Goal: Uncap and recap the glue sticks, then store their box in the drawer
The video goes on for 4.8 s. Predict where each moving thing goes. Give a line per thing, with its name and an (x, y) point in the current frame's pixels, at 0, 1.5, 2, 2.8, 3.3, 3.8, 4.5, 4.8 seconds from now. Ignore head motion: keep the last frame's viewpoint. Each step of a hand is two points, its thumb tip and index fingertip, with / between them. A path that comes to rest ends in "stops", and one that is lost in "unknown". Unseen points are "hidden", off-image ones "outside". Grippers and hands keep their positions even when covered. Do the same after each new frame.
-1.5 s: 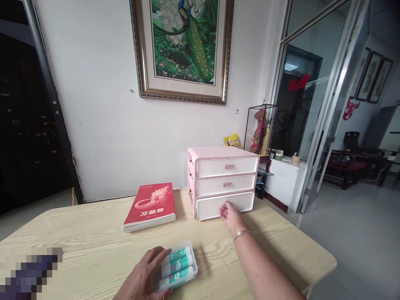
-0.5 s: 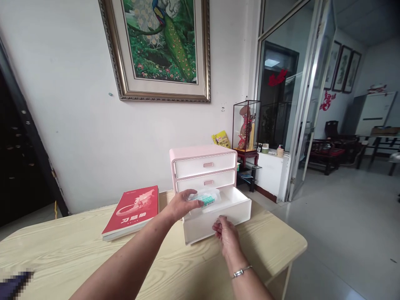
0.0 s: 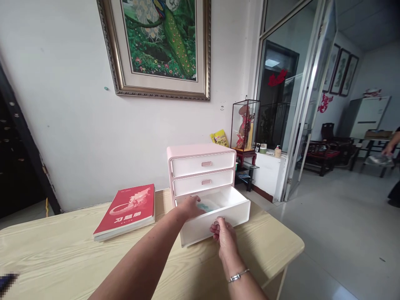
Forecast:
white plastic drawer with pink handle: (216, 221) (203, 205) (201, 203) stops
left hand: (205, 213)/(200, 201) (113, 265)/(120, 264) (114, 261)/(122, 261) (32, 231)/(51, 188) (29, 237)/(24, 187) (28, 236)/(25, 187) (29, 233)/(28, 187) (40, 231)/(39, 186)
right hand: (218, 218)/(216, 223) (205, 198)/(206, 206) (204, 195)/(204, 202) (111, 204)/(121, 179) (115, 200)/(128, 169) (119, 201)/(130, 169) stops

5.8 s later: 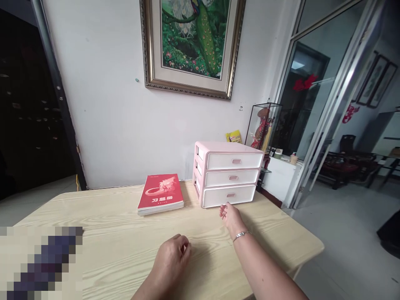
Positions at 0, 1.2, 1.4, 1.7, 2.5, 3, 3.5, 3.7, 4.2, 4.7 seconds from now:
white plastic drawer with pink handle: (229, 196) (242, 210) (241, 212) (241, 212) (241, 212) (241, 212) (241, 212) (241, 212) (241, 212) (231, 198)
clear plastic box: hidden (226, 203) (226, 203) (226, 204) (225, 199) (236, 193) (196, 265) (186, 266) (189, 265) (189, 265)
green and white glue stick: hidden hidden hidden hidden hidden hidden (198, 280) (185, 276) stops
green and white glue stick: hidden hidden hidden hidden hidden hidden (196, 254) (185, 255) stops
green and white glue stick: hidden hidden hidden hidden hidden hidden (198, 267) (185, 265) stops
left hand: (184, 245)/(186, 254) (183, 246)/(183, 255) (184, 244)/(184, 253) (182, 246)/(183, 253) (181, 245)/(183, 251) (180, 244)/(183, 250) (166, 225)/(168, 232) (167, 229)/(167, 239) (171, 229)/(171, 240) (173, 229)/(171, 242)
right hand: (224, 198)/(223, 201) (240, 212)/(243, 218) (238, 200)/(240, 202) (223, 196)/(225, 192) (232, 206)/(225, 193) (245, 201)/(237, 187) (209, 298)/(193, 252) outside/(184, 253) (236, 214)/(241, 215) (225, 196)/(228, 198)

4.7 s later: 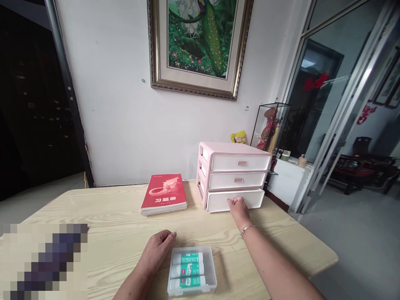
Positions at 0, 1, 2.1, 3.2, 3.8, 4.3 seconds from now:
left hand: (176, 231)/(174, 245) outside/(189, 254) outside/(187, 262) outside/(186, 262) outside/(185, 263) outside/(185, 262)
right hand: (229, 199)/(233, 201) (220, 283)/(218, 283) (206, 269)/(203, 276) (188, 294)/outside (186, 294)/outside (186, 294)/outside

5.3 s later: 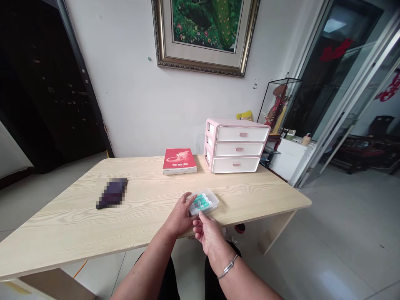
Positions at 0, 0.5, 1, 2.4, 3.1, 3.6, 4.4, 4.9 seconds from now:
green and white glue stick: (200, 198) (199, 198) (199, 198) (197, 200) (201, 198) (182, 199) (179, 175) (177, 176)
green and white glue stick: (202, 203) (202, 202) (202, 202) (197, 207) (203, 204) (186, 205) (181, 179) (179, 179)
left hand: (196, 215)/(198, 195) (194, 217)/(197, 196) (199, 214)/(198, 196) (188, 192)/(191, 194) (195, 211)/(190, 194) (186, 209)/(185, 187) (181, 182)/(180, 173) (182, 199)/(178, 186)
right hand: (199, 210)/(197, 217) (199, 209)/(197, 214) (216, 203)/(214, 211) (202, 203)/(199, 194) (208, 193)/(204, 189) (207, 192)/(201, 185) (218, 200)/(215, 200) (211, 203)/(207, 200)

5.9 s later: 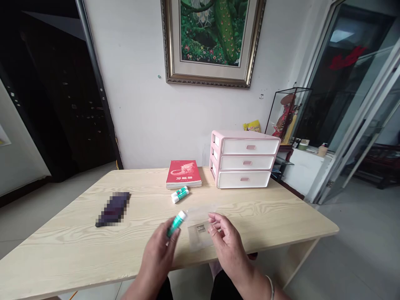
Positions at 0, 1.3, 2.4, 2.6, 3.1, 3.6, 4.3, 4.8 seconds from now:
green and white glue stick: (176, 223) (185, 197) (189, 198) (187, 200) (186, 200) (186, 192) (188, 196) (182, 196)
green and white glue stick: (180, 193) (180, 193) (188, 190) stops
green and white glue stick: (181, 197) (181, 197) (188, 189) (188, 189) (186, 182) stops
left hand: (178, 230)/(178, 219) (184, 203)/(186, 200) (183, 203)/(181, 191) (179, 198)/(180, 192) (174, 197)/(178, 193) (174, 187)/(175, 186) (192, 206)/(193, 203) (188, 207)/(185, 210)
right hand: (211, 226)/(207, 216) (202, 201)/(194, 196) (199, 197)/(196, 192) (197, 198)/(193, 193) (191, 206)/(187, 202) (186, 200)/(186, 198) (191, 192)/(189, 197) (206, 189)/(201, 188)

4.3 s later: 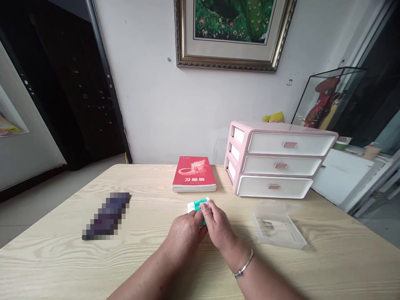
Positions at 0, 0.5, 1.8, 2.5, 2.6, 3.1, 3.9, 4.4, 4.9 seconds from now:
green and white glue stick: (202, 219) (194, 225) (191, 196) stops
green and white glue stick: (199, 203) (199, 203) (199, 203) (201, 204) (201, 204) (189, 198) (209, 213) (211, 220) (199, 208)
left hand: (205, 225)/(205, 218) (200, 228)/(195, 230) (196, 203)/(196, 205) (194, 207)/(189, 214) (195, 207)/(190, 211) (184, 185)/(185, 185) (205, 221)/(210, 206) (214, 227)/(207, 229) (203, 212)/(195, 215)
right hand: (204, 206)/(200, 211) (224, 200)/(217, 197) (217, 210)/(216, 204) (216, 204)/(216, 201) (215, 204)/(215, 201) (214, 202)/(211, 200) (212, 199)/(210, 205) (213, 208)/(208, 207) (231, 194)/(225, 192)

